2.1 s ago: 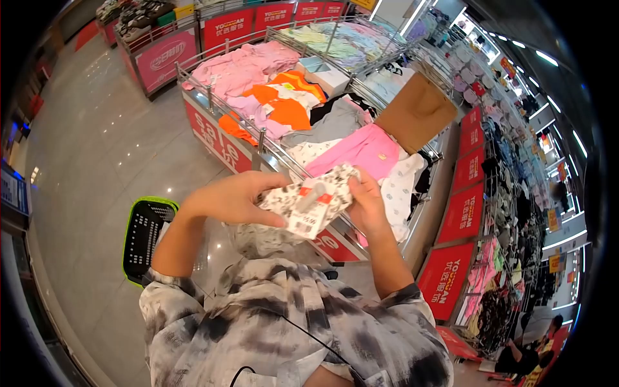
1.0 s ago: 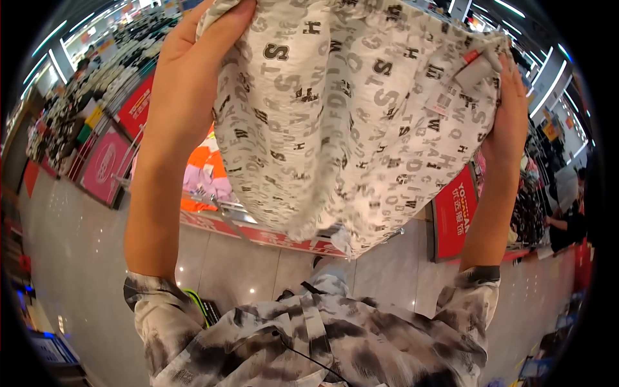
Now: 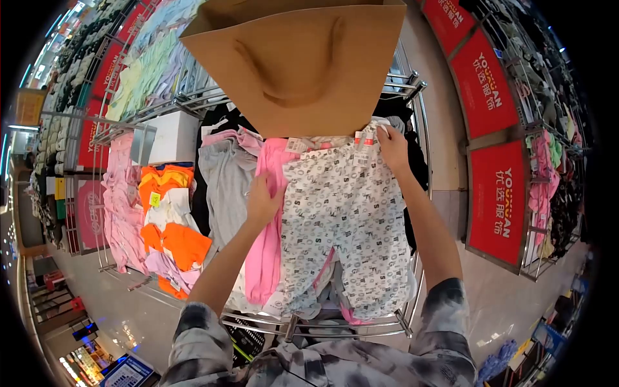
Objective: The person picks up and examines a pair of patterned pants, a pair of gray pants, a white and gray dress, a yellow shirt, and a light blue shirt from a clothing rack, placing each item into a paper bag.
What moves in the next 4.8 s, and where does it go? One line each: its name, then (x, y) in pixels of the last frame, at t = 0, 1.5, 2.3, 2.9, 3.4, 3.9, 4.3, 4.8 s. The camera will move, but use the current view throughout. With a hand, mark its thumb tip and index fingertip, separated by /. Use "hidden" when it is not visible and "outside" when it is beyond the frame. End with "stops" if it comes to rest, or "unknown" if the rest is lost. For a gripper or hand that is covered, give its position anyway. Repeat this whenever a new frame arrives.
white letter-patterned pants: (343, 223) (320, 230) stops
gray pants with mushroom patch: hidden hidden hidden (309, 109) (270, 66) hidden outside outside
left hand: (282, 186)/(269, 173) (220, 240)/(210, 227) (224, 239)/(216, 225) (223, 239)/(215, 225) (223, 241)/(214, 226) (222, 245)/(212, 232) (209, 265)/(213, 260) outside
right hand: (379, 128)/(380, 129) (312, 76)/(318, 72) (280, 152)/(286, 140) (324, 121)/(301, 102) (284, 61)/(275, 52) unknown

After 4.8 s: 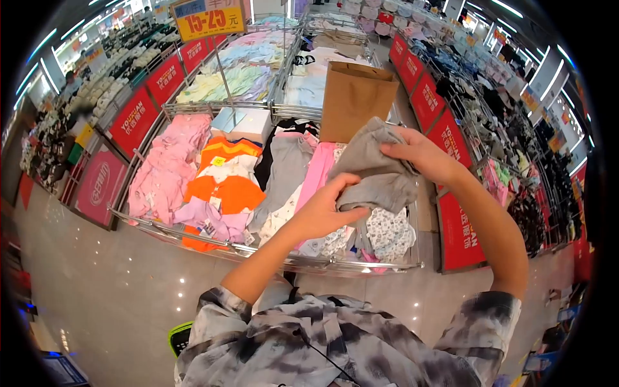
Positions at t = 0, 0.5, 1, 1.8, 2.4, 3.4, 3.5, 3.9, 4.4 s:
gray pants with mushroom patch: (375, 174) (380, 218) (398, 242) (421, 289) (444, 300) (397, 313) (388, 317) (371, 336) (344, 324)
left hand: (364, 214)/(360, 182) (283, 192)/(304, 187) (433, 157)/(429, 175) (376, 279)/(382, 258) (447, 328)/(449, 288) (408, 317)/(406, 309) (398, 320)/(396, 310) (397, 314)/(394, 308) (388, 316)/(384, 310)
right hand: (382, 147)/(368, 140) (485, 162)/(476, 149) (448, 249)/(446, 197) (486, 229)/(463, 233) (487, 226)/(468, 223) (454, 282)/(440, 274) (447, 297)/(434, 287) (415, 324)/(424, 317) (342, 327)/(339, 316)

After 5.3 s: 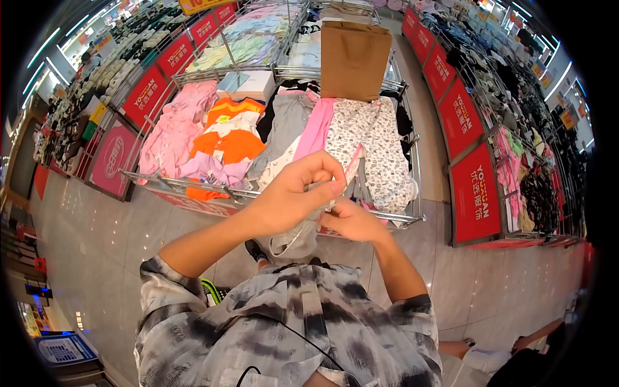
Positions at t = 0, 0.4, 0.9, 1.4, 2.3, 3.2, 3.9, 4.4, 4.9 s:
gray pants with mushroom patch: (298, 232) (312, 231) (359, 225) (384, 237) (400, 206) (303, 89) (289, 116) stops
left hand: (338, 188)/(338, 183) (331, 193)/(330, 190) (342, 227)/(353, 214) (375, 236)/(373, 215) (399, 198)/(383, 176) (272, 50)/(273, 49) (275, 119)/(267, 109) (267, 150)/(267, 144) (236, 197)/(238, 195)
right hand: (316, 219)/(312, 216) (344, 232)/(340, 217) (394, 227)/(401, 221) (398, 203)/(408, 204) (458, 213)/(481, 212) (359, 48)/(369, 43) (324, 107)/(331, 96) (354, 41)/(353, 37) (349, 15)/(359, 14)

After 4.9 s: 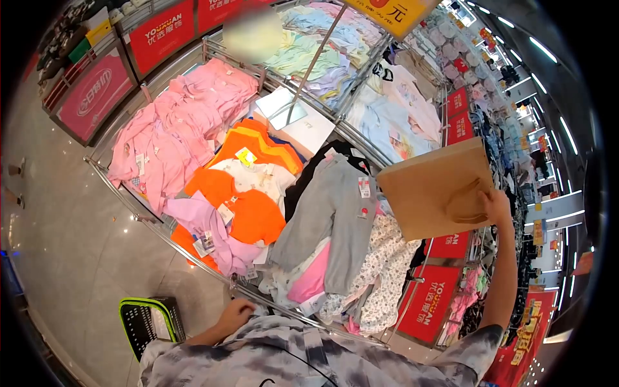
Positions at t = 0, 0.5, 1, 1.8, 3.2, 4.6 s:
brown paper bag: (437, 190) (374, 253) (314, 311) (297, 300) hidden (282, 329)
white and gray striped dress with bow: hidden hidden hidden hidden (222, 272) (100, 226)
left hand: (249, 311)/(252, 308) (186, 326)/(189, 327) (148, 309)/(152, 312) (106, 223)/(109, 226) unknown
right hand: (482, 193)/(488, 197) (400, 278)/(410, 279) (283, 365)/(286, 366) (204, 221)/(210, 210) (240, 339)/(310, 299) (165, 220)/(192, 192)

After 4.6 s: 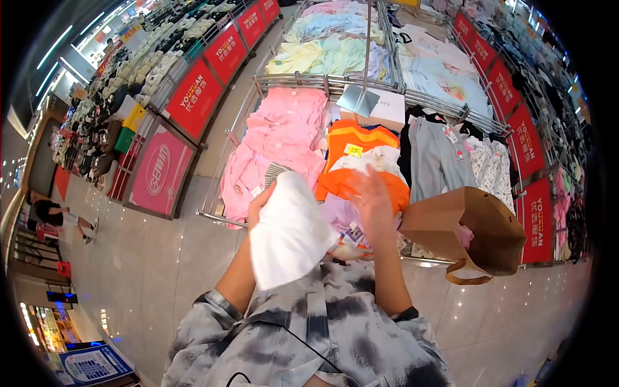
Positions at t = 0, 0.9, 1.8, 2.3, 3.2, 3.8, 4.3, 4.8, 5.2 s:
white and gray striped dress with bow: (288, 230) (317, 223) (352, 189) (316, 197) (317, 211) (293, 212) (297, 262) (326, 267) (358, 261)
left hand: (281, 184)/(300, 186) (291, 190)/(292, 191) (359, 180)/(346, 147) (305, 143)/(298, 153) (278, 189)/(270, 191) (212, 217)/(216, 206) (214, 228)/(218, 221) (261, 236)/(265, 229) (293, 231)/(295, 227)
right hand: (350, 198)/(365, 165) (358, 197)/(355, 192) (360, 153)/(363, 151) (351, 222)/(345, 199) (371, 197)/(376, 191) (343, 213)/(347, 207) (333, 282)/(342, 278) (378, 310)/(384, 306) (432, 286)/(436, 281)

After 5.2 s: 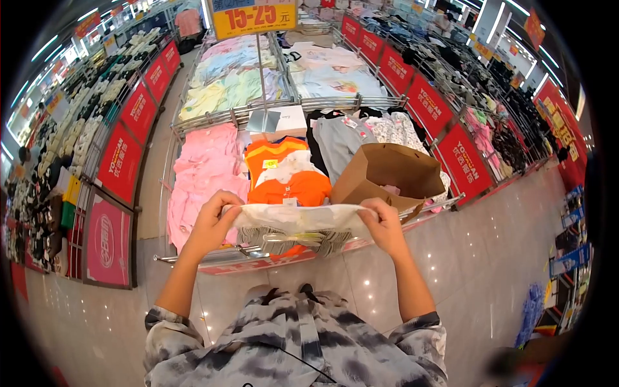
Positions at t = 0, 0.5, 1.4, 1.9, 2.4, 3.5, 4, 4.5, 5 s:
brown paper bag: (387, 180) (387, 180) (387, 180) (387, 180) (387, 180) (387, 180) (393, 180) (382, 174) (320, 174)
white and gray striped dress with bow: (298, 227) (288, 165) (278, 176) (275, 178) (280, 195) stops
left hand: (238, 209)/(238, 206) (222, 120)/(227, 113) (243, 153)/(246, 151) (258, 152)/(253, 140) (270, 211)/(271, 197) (324, 213)/(322, 213) (379, 164)/(370, 170) (352, 168)/(343, 175) (248, 174)/(238, 185)
right hand: (360, 212)/(361, 208) (357, 107)/(359, 104) (307, 133)/(310, 134) (274, 139)/(272, 127) (284, 222)/(275, 210) (370, 248)/(364, 245) (443, 176)/(446, 184) (431, 163)/(441, 173) (385, 149)/(395, 162)

